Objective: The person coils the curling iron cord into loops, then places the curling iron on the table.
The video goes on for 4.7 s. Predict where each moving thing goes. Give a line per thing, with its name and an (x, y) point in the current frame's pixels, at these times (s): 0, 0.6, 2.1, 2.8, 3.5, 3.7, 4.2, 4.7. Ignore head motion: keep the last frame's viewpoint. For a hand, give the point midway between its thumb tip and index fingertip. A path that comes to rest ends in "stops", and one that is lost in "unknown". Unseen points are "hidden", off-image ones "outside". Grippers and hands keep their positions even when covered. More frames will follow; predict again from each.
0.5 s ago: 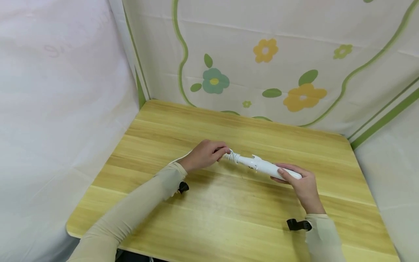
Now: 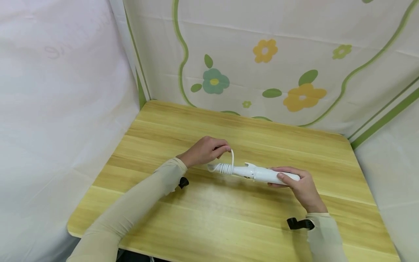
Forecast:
white curling iron with cord: (255, 173) (260, 165) (264, 150) (259, 159) (256, 169) (257, 170) (260, 164) (261, 157)
left hand: (230, 152) (234, 152) (234, 158) (234, 150) (233, 150) (233, 154) (232, 161) (241, 164)
right hand: (277, 174) (286, 167) (285, 155) (278, 163) (279, 170) (281, 170) (287, 165) (287, 160)

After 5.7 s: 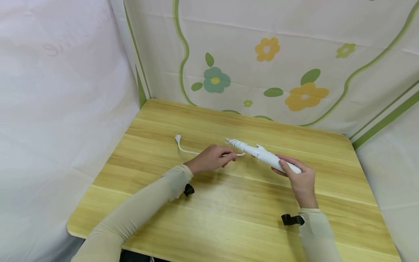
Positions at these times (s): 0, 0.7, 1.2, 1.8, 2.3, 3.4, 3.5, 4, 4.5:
white curling iron with cord: (263, 155) (255, 171) (257, 170) (259, 161) (259, 156) (259, 159) (259, 160) (254, 170) (253, 176)
left hand: (236, 160) (233, 151) (236, 157) (234, 164) (242, 162) (237, 156) (236, 154) (236, 154) (237, 165)
right hand: (282, 161) (275, 171) (282, 170) (286, 164) (284, 159) (280, 163) (279, 164) (275, 170) (278, 173)

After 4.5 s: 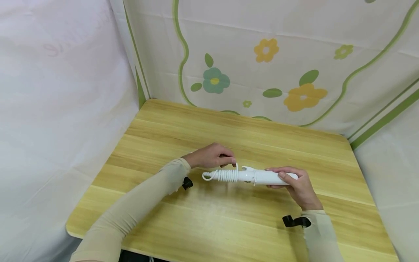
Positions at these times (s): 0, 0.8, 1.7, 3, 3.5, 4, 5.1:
white curling iron with cord: (252, 176) (257, 156) (258, 152) (250, 176) (251, 178) (252, 174) (254, 155)
left hand: (236, 165) (233, 159) (235, 161) (235, 169) (239, 171) (240, 167) (244, 163)
right hand: (276, 174) (284, 162) (280, 158) (272, 174) (277, 174) (280, 172) (280, 161)

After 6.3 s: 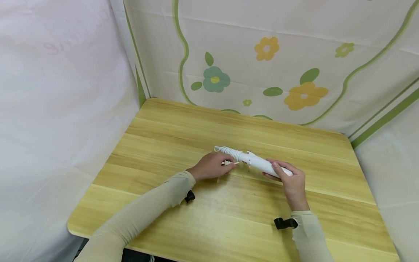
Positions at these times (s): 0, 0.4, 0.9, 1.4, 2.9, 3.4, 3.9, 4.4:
white curling iron with cord: (253, 160) (250, 163) (247, 168) (246, 173) (236, 167) (234, 159) (235, 149) (233, 145)
left hand: (235, 168) (237, 166) (235, 164) (229, 169) (224, 166) (223, 160) (226, 151) (226, 147)
right hand: (273, 164) (271, 165) (268, 169) (267, 172) (255, 172) (253, 165) (254, 157) (253, 152)

